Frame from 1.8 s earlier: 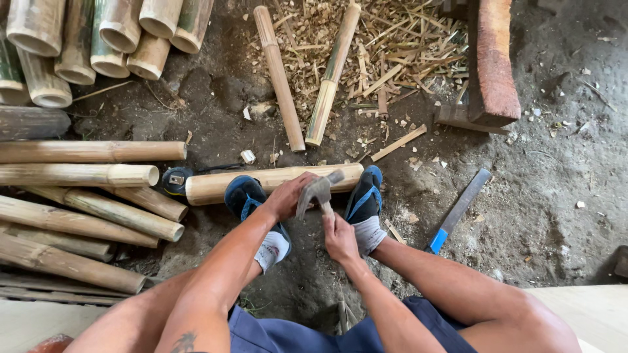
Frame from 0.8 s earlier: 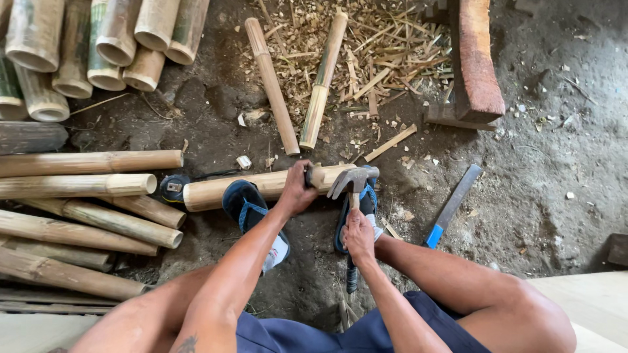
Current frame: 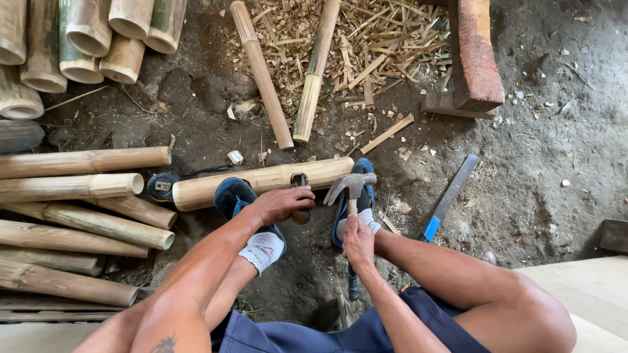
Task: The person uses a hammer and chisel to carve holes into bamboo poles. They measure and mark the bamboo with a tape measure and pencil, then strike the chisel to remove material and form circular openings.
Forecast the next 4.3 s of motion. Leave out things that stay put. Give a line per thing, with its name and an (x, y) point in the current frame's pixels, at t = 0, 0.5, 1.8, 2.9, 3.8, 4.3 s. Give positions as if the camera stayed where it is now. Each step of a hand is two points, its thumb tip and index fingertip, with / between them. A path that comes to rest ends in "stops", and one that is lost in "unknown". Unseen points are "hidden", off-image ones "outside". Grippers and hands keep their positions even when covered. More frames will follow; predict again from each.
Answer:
claw hammer with wooden handle: (352, 222) (326, 247) (340, 222) (339, 218) (343, 226) (336, 233)
short dark chisel: (301, 199) (301, 197) (306, 197) (314, 211) (309, 194) hidden
left hand: (291, 207)/(310, 204) (298, 215)/(315, 205) (304, 207)/(319, 199) (313, 213)/(325, 210) (317, 205)/(331, 194) (321, 199)/(329, 191)
right hand: (351, 216)/(345, 231) (321, 247)/(330, 254) (337, 223)/(338, 227) (336, 219)/(333, 226) (339, 225)/(338, 235) (333, 232)/(333, 236)

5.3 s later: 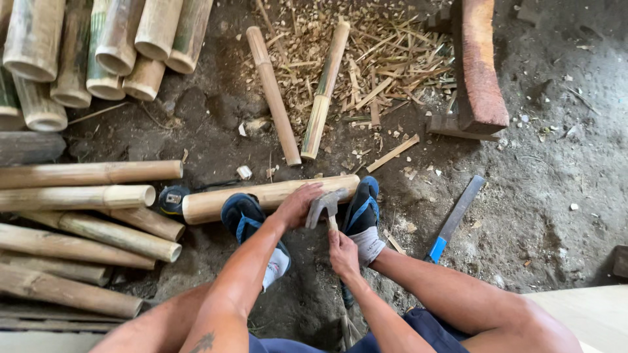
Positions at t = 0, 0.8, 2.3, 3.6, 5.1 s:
claw hammer with wooden handle: (335, 233) (346, 232) (323, 214) (348, 232) (344, 233)
short dark chisel: hidden (299, 205) hidden (323, 197) (307, 199)
left hand: (320, 214)/(324, 193) (304, 228)/(310, 214) (300, 202)/(304, 183) (337, 201)/(345, 196) (309, 210)/(318, 199)
right hand: (332, 230)/(334, 241) (342, 230)/(342, 243) (319, 212)/(322, 220) (345, 233)/(341, 249) (340, 231)/(343, 246)

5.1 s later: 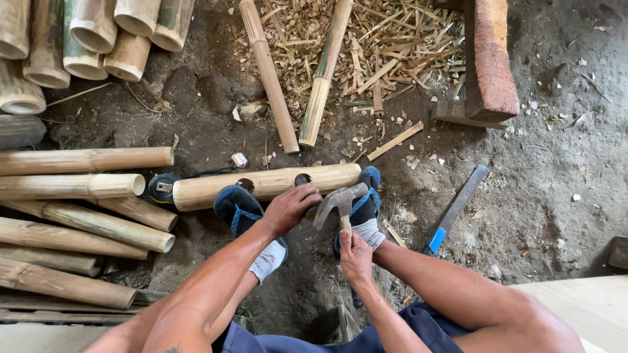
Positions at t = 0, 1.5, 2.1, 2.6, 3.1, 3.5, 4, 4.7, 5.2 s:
claw hammer with wooden handle: (346, 231) (325, 210) (351, 209) (351, 166) (365, 177) (369, 216) (371, 231) (503, 167) (531, 153)
short dark chisel: (308, 197) (267, 171) (310, 233) (314, 225) stops
thin bamboo pole with green patch: (326, 72) (326, 72) (326, 72) (334, 49) (333, 50) (306, 57) (300, 138) (337, 142) (346, 157)
left hand: (310, 207)/(319, 196) (280, 167)/(269, 156) (328, 207)/(310, 204) (315, 134)/(308, 110) (323, 152)/(314, 129) (339, 116)/(297, 81) (325, 161)/(295, 124) (339, 169)/(321, 123) (372, 155)/(357, 111)
right hand: (342, 229)/(344, 244) (320, 204)/(327, 217) (349, 197)/(346, 214) (341, 149)/(344, 160) (360, 164)/(360, 174) (364, 202)/(364, 212) (364, 219)/(364, 228) (501, 204)/(499, 191) (531, 195)/(530, 183)

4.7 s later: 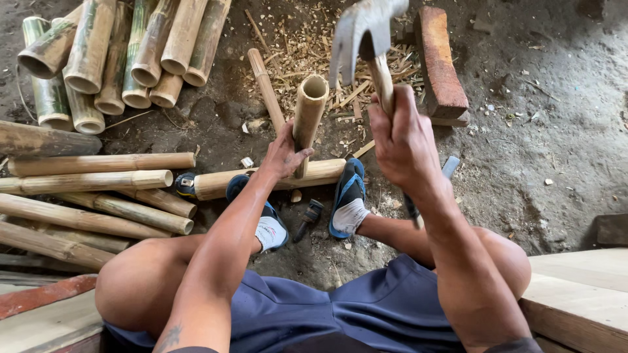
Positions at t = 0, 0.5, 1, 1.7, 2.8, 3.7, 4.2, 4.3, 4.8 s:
claw hammer with wooden handle: (388, 98) (396, 83) (361, 98) (373, 171) (377, 181) stops
thin bamboo pole with green patch: (306, 126) (309, 126) (305, 124) (299, 90) (281, 108) (342, 108) (322, 109) (311, 110) (278, 79)
left hand: (314, 152)/(298, 120) (330, 129)/(316, 101) (325, 128)/(311, 106) (329, 109)/(307, 84) (308, 110)/(296, 99) (372, 127)/(376, 99) (317, 132)/(312, 105) (299, 132)/(294, 116) (283, 177)/(278, 190)
right hand: (379, 108)/(383, 107) (384, 93)/(394, 96) (365, 118)/(372, 126) (354, 164)/(367, 146) (278, 146)/(278, 129) (334, 127)/(336, 111) (328, 143)/(331, 135) (316, 151)/(320, 139) (291, 149)/(304, 125)

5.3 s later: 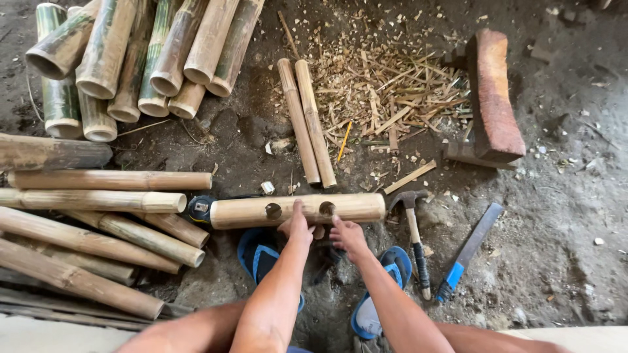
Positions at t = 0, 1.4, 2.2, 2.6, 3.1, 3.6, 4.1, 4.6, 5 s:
thick bamboo tube with two holes: (298, 210) (349, 168) (333, 158) (293, 164) (233, 169) (193, 164) (179, 154) (177, 147) (177, 147)
thick brownish bamboo tube: (180, 41) (180, 41) (180, 41) (180, 41) (180, 41) (180, 41) (180, 41) (180, 41) (162, 34)
left hand: (299, 197)/(303, 202) (335, 180)/(327, 157) (370, 190)/(331, 161) (289, 165)/(269, 157) (243, 160)/(235, 178) (207, 160)/(192, 180) (213, 153)/(194, 154) (195, 122)/(188, 124) (187, 93)/(177, 98)
right hand: (336, 216)/(335, 222) (378, 179)/(378, 169) (382, 191)/(352, 177) (405, 185)/(413, 179) (311, 171)/(326, 160) (268, 165)/(279, 155) (243, 162)/(250, 149) (201, 134)/(200, 131) (198, 120)/(197, 120)

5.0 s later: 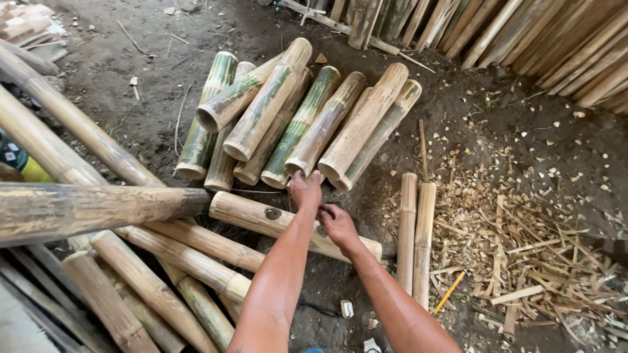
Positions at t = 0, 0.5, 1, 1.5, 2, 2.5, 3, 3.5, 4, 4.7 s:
thick brownish bamboo tube: (325, 124) (326, 173) (358, 283) outside outside outside outside outside outside outside
yellow pencil: (449, 292) (449, 292) (449, 292) (449, 292) (449, 292) (449, 292) (449, 292) (449, 292) (430, 330) outside
left hand: (316, 173)/(302, 171) (324, 238)/(327, 235) (342, 243)/(317, 237) outside outside outside/(380, 342) outside/(379, 347) outside/(381, 342) (360, 333)/(359, 317) (312, 331)/(316, 297)
right hand: (320, 211)/(317, 208) (339, 209)/(329, 210) outside/(403, 329) outside outside outside outside (438, 321)/(433, 296) (407, 350)/(414, 339) outside

